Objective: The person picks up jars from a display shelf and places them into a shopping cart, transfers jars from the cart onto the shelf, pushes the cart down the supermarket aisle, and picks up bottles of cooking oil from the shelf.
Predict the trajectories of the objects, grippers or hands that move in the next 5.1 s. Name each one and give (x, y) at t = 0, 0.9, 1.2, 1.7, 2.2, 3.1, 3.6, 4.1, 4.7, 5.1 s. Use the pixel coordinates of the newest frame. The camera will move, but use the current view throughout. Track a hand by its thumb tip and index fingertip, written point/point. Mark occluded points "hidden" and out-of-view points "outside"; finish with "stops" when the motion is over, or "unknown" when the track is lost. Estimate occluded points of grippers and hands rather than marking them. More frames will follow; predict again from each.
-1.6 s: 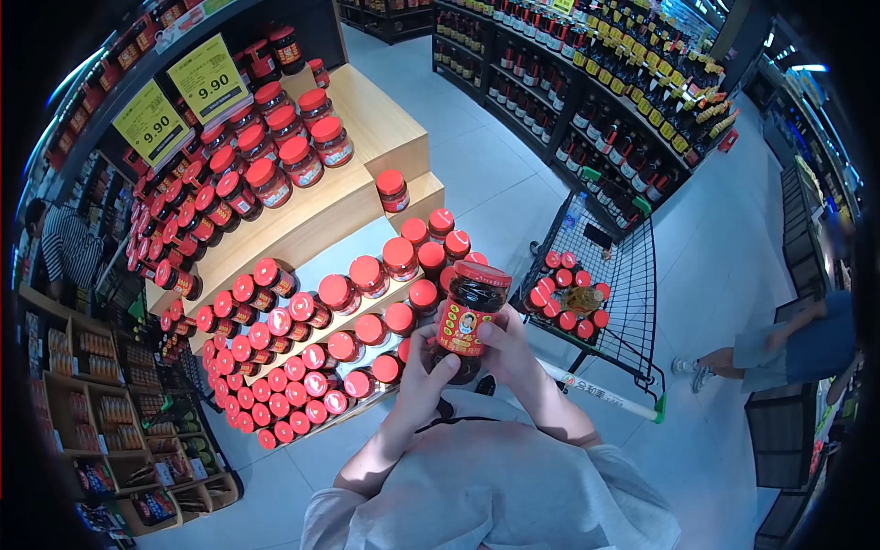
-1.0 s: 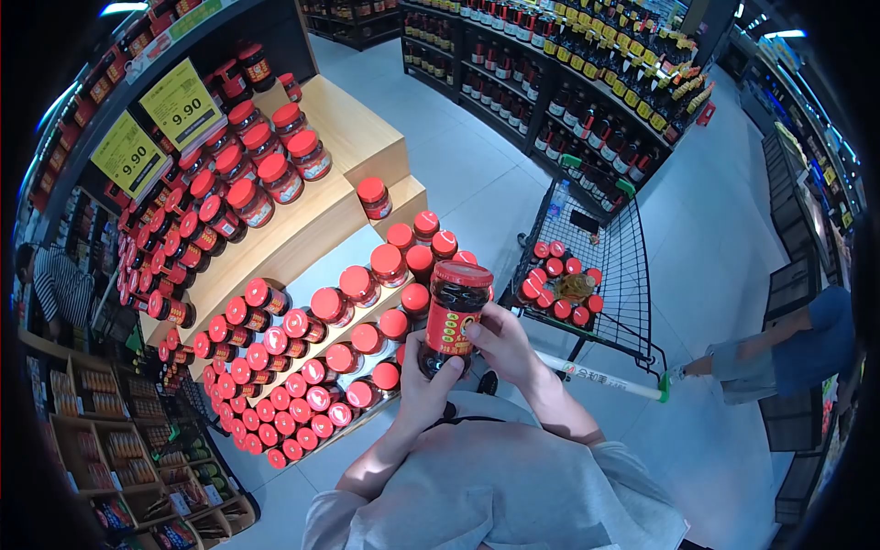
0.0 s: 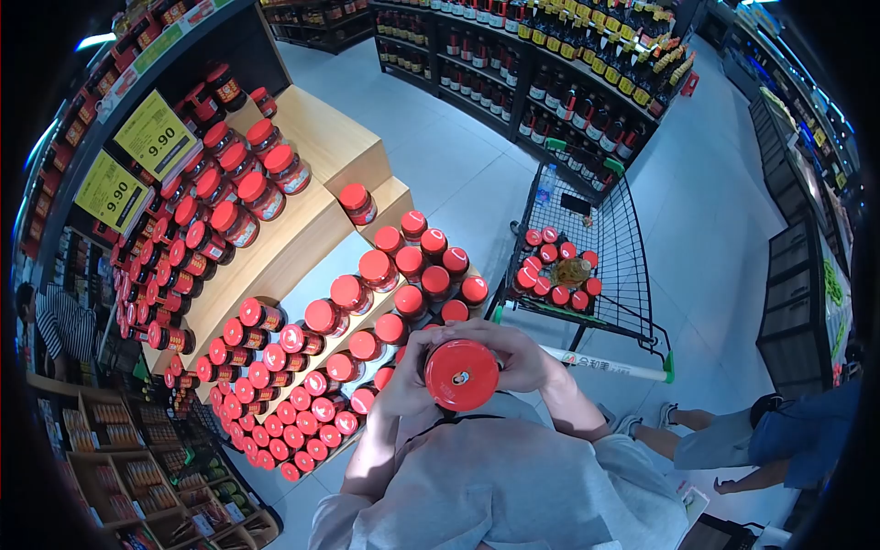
dark chili sauce jar with red lid: (459, 373) (502, 380) (548, 354) (586, 229) (565, 225) (554, 235) stops
dark chili sauce jar with red lid: (171, 338) (171, 338) (171, 338) (171, 338) (171, 338) (171, 338) (171, 338) (169, 336) (303, 387) (366, 387)
wire shopping cart with green trim: (579, 264) (579, 264) (579, 264) (582, 241) (575, 224) (558, 234) (542, 271) (560, 267) (578, 262) (578, 262)
left hand: (461, 397)/(444, 338) (475, 401)/(503, 358) (527, 371)/(546, 339) (546, 332)/(535, 330) (543, 334)/(534, 328) (538, 328)/(533, 322) (196, 352)/(192, 362) (181, 328)/(170, 335) (293, 402)/(331, 371) (355, 408)/(391, 373)
right hand: (468, 393)/(446, 336) (519, 405)/(518, 336) (569, 369)/(572, 318) (589, 234)/(601, 217) (564, 231)/(568, 212) (579, 240)/(584, 226) (524, 336)/(534, 322) (522, 337)/(531, 325) (365, 361)/(358, 336) (378, 386)/(367, 348)

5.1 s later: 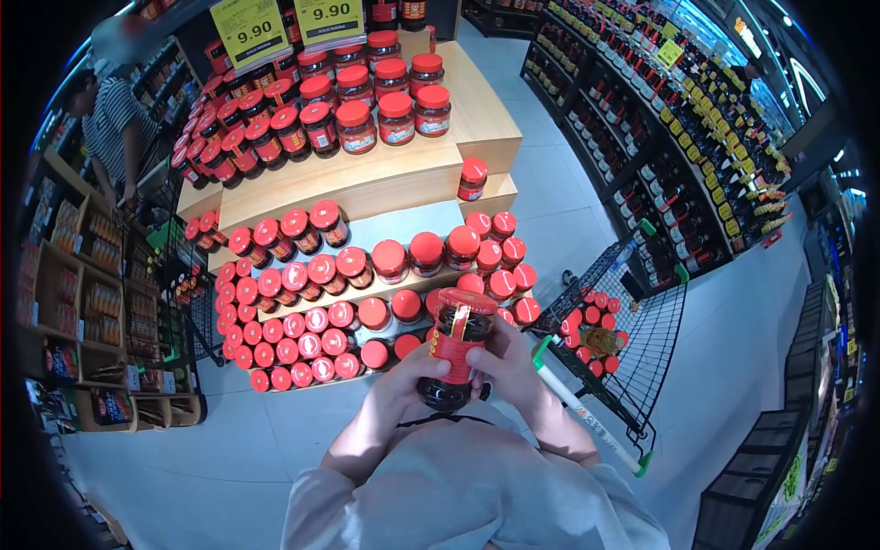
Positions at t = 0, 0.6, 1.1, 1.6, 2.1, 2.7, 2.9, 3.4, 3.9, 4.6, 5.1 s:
dark chili sauce jar with red lid: (455, 348) (512, 322) (510, 313) (517, 316) (520, 320) (526, 393) (624, 366) (656, 313) (631, 307) (638, 284) (638, 284)
wire shopping cart with green trim: (615, 337) (615, 337) (615, 337) (615, 337) (615, 337) (615, 337) (615, 337) (624, 323) (627, 313) (613, 324) (612, 323)
left hand: (443, 363)/(480, 346) (513, 363)/(492, 314) (503, 351)/(479, 306) (505, 358)/(486, 319) (471, 321)/(517, 345) (495, 365)/(507, 405) (543, 358)/(544, 384) (565, 373)/(562, 369) (574, 366)/(570, 362) (578, 363)/(567, 359) (584, 355)/(569, 350)
right hand: (468, 352)/(463, 312) (517, 333)/(513, 292) (512, 328)/(522, 283) (543, 319)/(514, 282) (576, 310)/(540, 270) (525, 416)/(551, 375) (601, 392)/(626, 366) (641, 322)/(655, 317) (618, 320)/(627, 306) (655, 419)/(662, 422) (654, 418)/(653, 424)

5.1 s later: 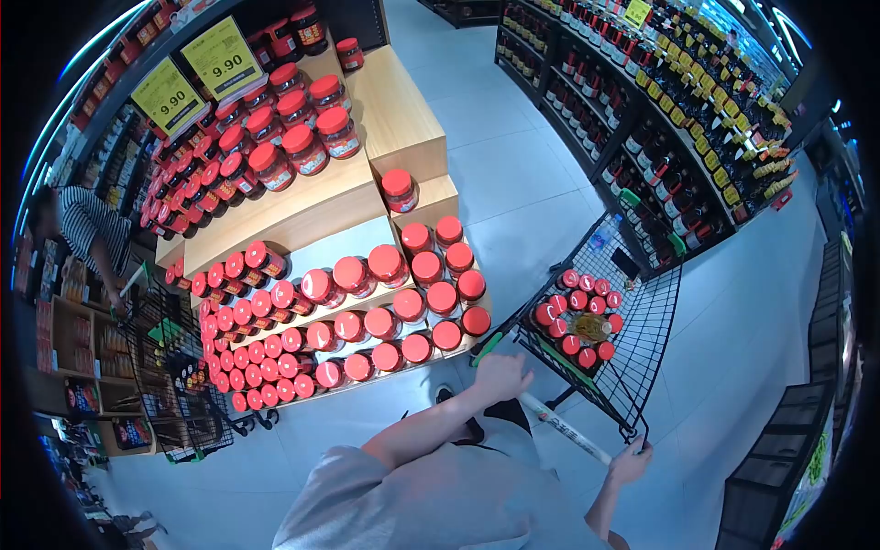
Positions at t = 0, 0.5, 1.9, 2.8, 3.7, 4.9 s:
wire shopping cart with green trim: (598, 326) (610, 298) (582, 201) (551, 145) (527, 113) (509, 93)
wide red chili paste jar: (613, 323) (613, 323) (613, 323) (613, 323) hidden (541, 160)
left hand: (532, 371)/(514, 366) (558, 355)/(534, 351) (573, 243)/(546, 236) (545, 163)/(524, 161) (524, 124)/(505, 124) (506, 115)/(498, 116)
right hand: (644, 438)/(646, 445) (669, 408)/(669, 415) (681, 252)/(684, 258) (647, 168)/(651, 173) (611, 122)/(615, 123) (543, 132)/(539, 125)

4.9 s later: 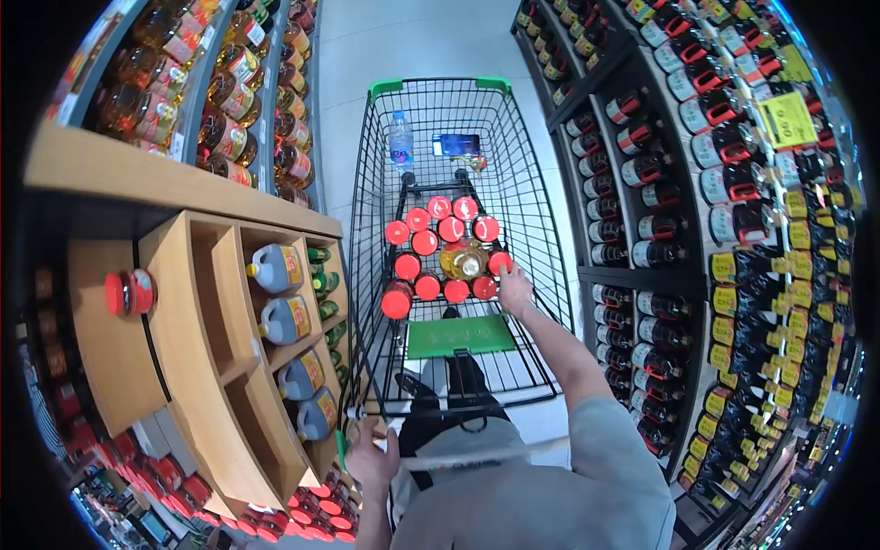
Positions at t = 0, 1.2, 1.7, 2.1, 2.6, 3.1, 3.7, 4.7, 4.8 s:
wire shopping cart with green trim: (451, 254) (444, 279) stops
wide red chili paste jar: (499, 265) (454, 431) (335, 546) (297, 536) (289, 526) (290, 526) (296, 513) (304, 515) (302, 499)
left hand: (388, 432)/(376, 424) (382, 439)/(383, 414) (371, 542)/(301, 506) (340, 542)/(271, 502) (277, 537)/(318, 490) (278, 539)/(318, 486) (346, 529)/(266, 535) (333, 545)/(275, 499) (340, 520)/(286, 464)
right hand: (501, 291)/(504, 268) (480, 422)/(482, 374) outside/(334, 496) (318, 549)/(275, 487) (280, 541)/(258, 479) outside/(262, 475) (326, 518)/(289, 469) (313, 536)/(295, 461) (306, 529)/(294, 465)

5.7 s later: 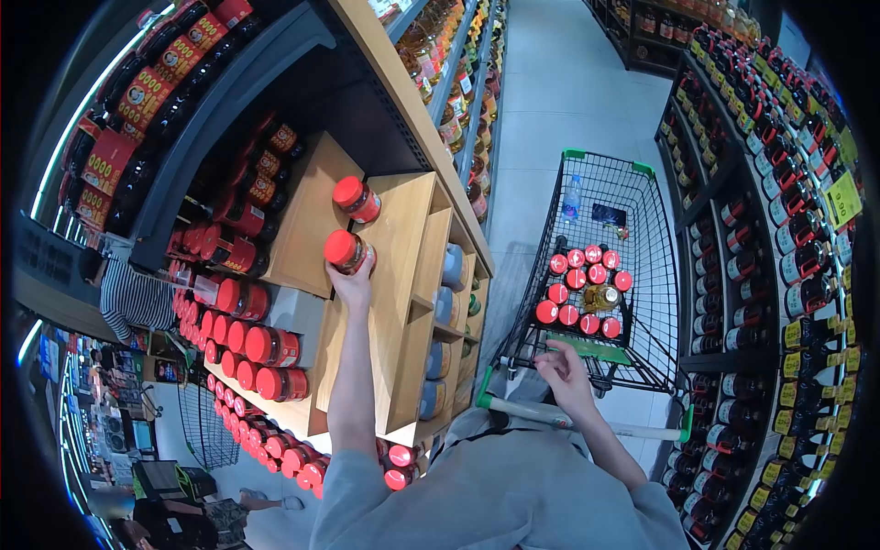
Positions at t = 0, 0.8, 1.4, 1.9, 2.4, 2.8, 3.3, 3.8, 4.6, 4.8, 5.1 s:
wire shopping cart with green trim: (604, 282) (604, 282) (604, 282) (604, 282) (604, 282) (604, 282) (604, 282) (617, 263) (586, 262) (593, 272) (591, 289)
wide red chili paste jar: (547, 312) (547, 312) (547, 312) (547, 312) (547, 312) (547, 312) (547, 312) (547, 312) (555, 307) (573, 299) (554, 346)
left hand: (370, 255)/(328, 255) (371, 260)/(331, 256) (349, 221)/(320, 209) (365, 189)/(347, 173) (347, 206)/(326, 197) (350, 240)/(333, 226) (367, 237)/(338, 211) (537, 376)/(530, 359) (524, 366)/(517, 362) (529, 369)/(519, 360) (515, 372)/(524, 343)
right hand: (540, 367)/(547, 343) (541, 370)/(543, 354) (549, 366)/(552, 353) (563, 368)/(565, 359) (570, 358)/(571, 349) (562, 356)/(562, 349) (635, 335)/(637, 332) (609, 342)/(620, 333) (555, 316)/(561, 292) (574, 305)/(585, 286) (572, 332)/(565, 304)

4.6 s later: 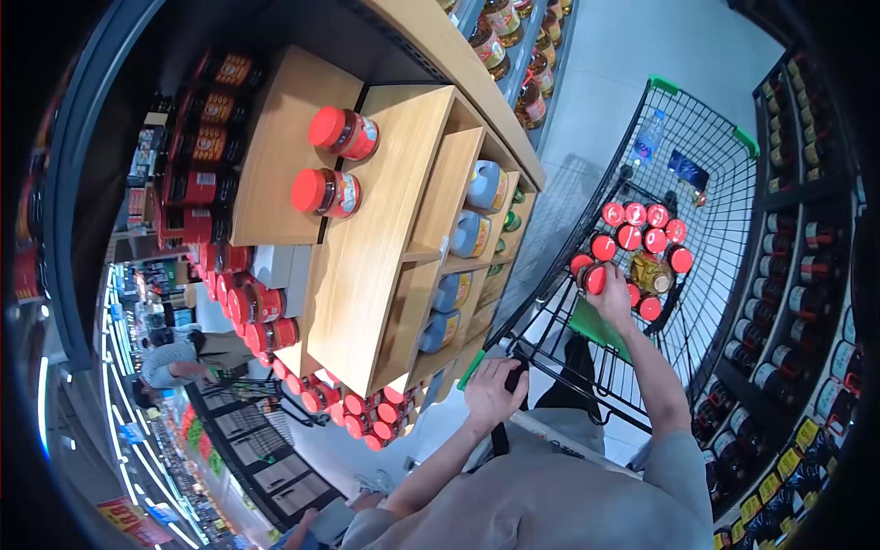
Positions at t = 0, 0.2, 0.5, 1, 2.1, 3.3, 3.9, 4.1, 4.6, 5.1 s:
wire shopping cart with green trim: (643, 261) (647, 282) (633, 312) stops
wide red chili paste jar: (593, 279) (609, 305) (541, 411) (469, 411) (452, 385) (444, 393) (312, 255) stops
left hand: (521, 372)/(515, 366) (524, 381)/(517, 366) (481, 426)/(512, 382) (458, 454)/(447, 391) (453, 443)/(429, 371) (445, 435)/(446, 369) (332, 255)/(295, 255) (338, 252)/(296, 252) (341, 257)/(300, 253) (340, 259)/(299, 255)
right hand: (589, 292)/(605, 264) (606, 321)/(631, 293) (557, 430)/(573, 372) (485, 433)/(507, 369) (468, 409)/(491, 349) (451, 413)/(467, 362) (526, 399)/(531, 379) (527, 397)/(533, 377) (533, 389)/(535, 374) (532, 391)/(535, 376)

